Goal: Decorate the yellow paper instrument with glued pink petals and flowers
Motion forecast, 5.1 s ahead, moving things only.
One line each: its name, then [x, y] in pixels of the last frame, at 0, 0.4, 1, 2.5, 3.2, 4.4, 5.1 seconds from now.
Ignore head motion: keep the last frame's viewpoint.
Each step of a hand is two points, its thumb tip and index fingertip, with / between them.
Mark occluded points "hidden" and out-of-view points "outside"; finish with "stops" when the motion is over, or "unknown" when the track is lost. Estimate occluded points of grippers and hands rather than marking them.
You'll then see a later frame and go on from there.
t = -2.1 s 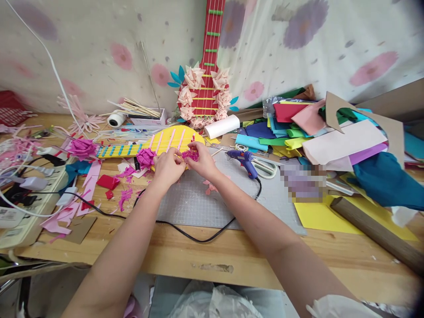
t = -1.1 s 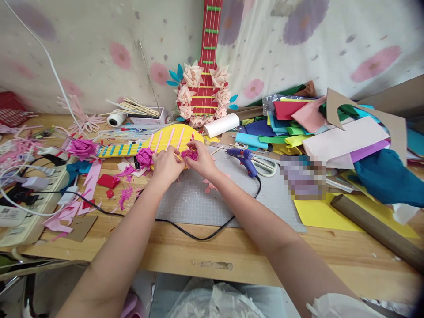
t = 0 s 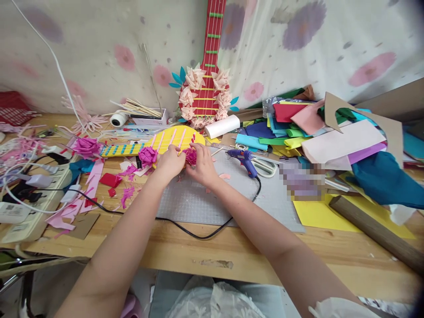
blue hot glue gun: [244, 159] [244, 159] [244, 159] [243, 157] [243, 167] [238, 170] [244, 159]
left hand: [181, 153]/[179, 151] [180, 152]/[178, 150] [180, 146]/[180, 135] [219, 180]/[216, 179] [209, 171]/[208, 171] [209, 172]/[208, 173] [212, 174]/[211, 174]
right hand: [190, 165]/[189, 145] [190, 162]/[190, 142] [201, 162]/[204, 146] [239, 165]/[244, 163] [238, 172]/[241, 177] [232, 176]/[232, 176] [237, 163]/[240, 164]

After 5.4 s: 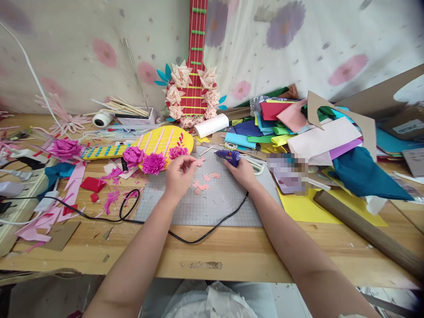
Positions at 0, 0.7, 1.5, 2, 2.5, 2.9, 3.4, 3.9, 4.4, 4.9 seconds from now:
small pink paper petal: [199, 163] [155, 138] [162, 145] [170, 157] [172, 158] [173, 157] [172, 157] [171, 156] hidden hidden
left hand: [195, 162]/[195, 162] [154, 139]/[151, 138] [160, 144]/[158, 145] [168, 157]/[166, 154] [172, 158]/[170, 153] [172, 153]/[170, 154] [170, 140]/[170, 151] [171, 140]/[170, 148] [191, 161]/[193, 157] [207, 180]/[206, 177]
right hand: [225, 161]/[230, 162] [183, 165]/[184, 145] [176, 159]/[170, 147] [177, 164]/[176, 156] [177, 164]/[176, 156] [177, 163]/[176, 156] [177, 163]/[175, 156] [177, 164]/[174, 156] [200, 164]/[197, 161] [238, 184]/[244, 184]

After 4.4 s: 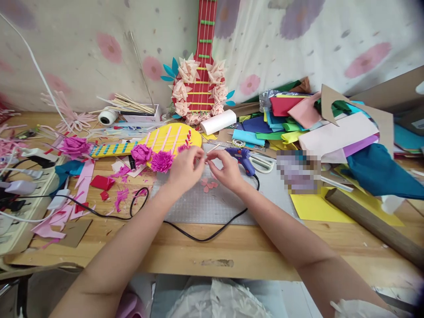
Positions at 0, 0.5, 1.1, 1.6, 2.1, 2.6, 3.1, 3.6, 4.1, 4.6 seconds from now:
blue hot glue gun: [242, 157] [242, 157] [241, 156] [241, 156] [239, 168] [236, 169] [238, 169] [241, 158] [240, 157] [246, 157]
left hand: [201, 159]/[202, 155] [215, 178]/[214, 175] [208, 173]/[210, 173] [208, 170]/[210, 170] [207, 169]/[208, 168] [208, 169]/[209, 169] [208, 169]/[209, 168] [210, 171]/[210, 170] [213, 174]/[210, 164] [216, 178]/[210, 161]
right hand: [210, 162]/[206, 159] [247, 182]/[254, 182] [236, 167]/[244, 156] [237, 163]/[240, 163] [233, 176]/[232, 172] [231, 177]/[230, 173] [231, 175]/[230, 172] [233, 163]/[236, 164] [237, 167]/[242, 162] [233, 179]/[234, 176]

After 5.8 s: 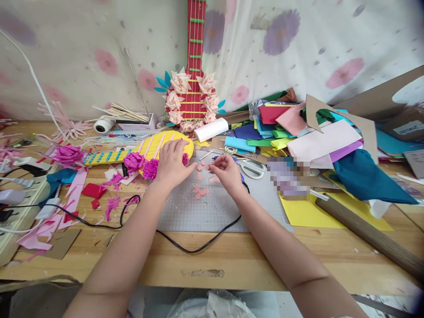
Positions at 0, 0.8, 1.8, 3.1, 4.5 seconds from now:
small pink paper petal: [207, 167] [190, 156] [198, 151] [177, 168] hidden
left hand: [195, 163]/[190, 146] [181, 178]/[190, 171] [189, 170]/[185, 169] [175, 186]/[181, 180] [177, 184]/[187, 177]
right hand: [210, 166]/[216, 163] [193, 155]/[196, 153] [201, 150]/[206, 149] [179, 169]/[179, 169] [210, 174]/[206, 167]

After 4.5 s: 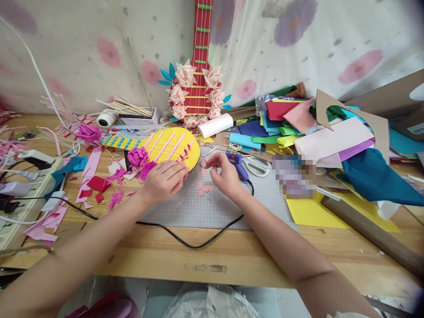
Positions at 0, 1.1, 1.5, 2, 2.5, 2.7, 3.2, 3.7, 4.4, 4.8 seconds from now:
blue hot glue gun: [237, 163] [233, 160] [234, 160] [237, 160] [237, 161] [241, 160] [234, 172] stops
left hand: [181, 179]/[191, 173] [204, 171]/[207, 168] [203, 175]/[203, 173] [203, 172]/[205, 175] [199, 170]/[202, 165] [199, 170]/[203, 163] [203, 170]/[204, 168] [204, 171]/[204, 170] stops
right hand: [215, 170]/[210, 163] [230, 167]/[235, 164] [232, 167]/[235, 167] [233, 167]/[237, 169] [234, 168]/[237, 169] [236, 168]/[236, 166] [227, 178]/[227, 177] stops

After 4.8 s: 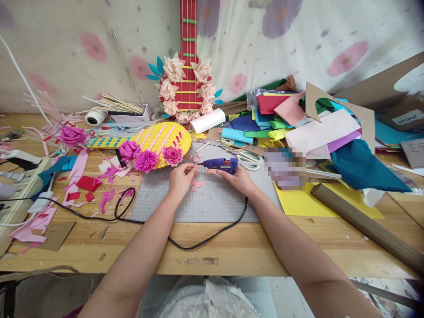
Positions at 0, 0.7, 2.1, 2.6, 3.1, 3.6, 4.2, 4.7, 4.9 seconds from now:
small pink paper petal: [197, 164] [198, 170] [200, 174] [204, 167] [191, 154] [184, 155] stops
left hand: [196, 168]/[198, 168] [200, 173]/[199, 163] [200, 176]/[199, 144] [190, 157]/[186, 135] [178, 150]/[171, 126] [177, 150]/[170, 129] stops
right hand: [218, 170]/[219, 170] [219, 163]/[225, 160] [204, 175]/[206, 167] [206, 164]/[211, 158] [193, 153]/[198, 150] [186, 154]/[190, 152] [182, 153]/[186, 152] [183, 153]/[187, 151] [183, 153]/[187, 149]

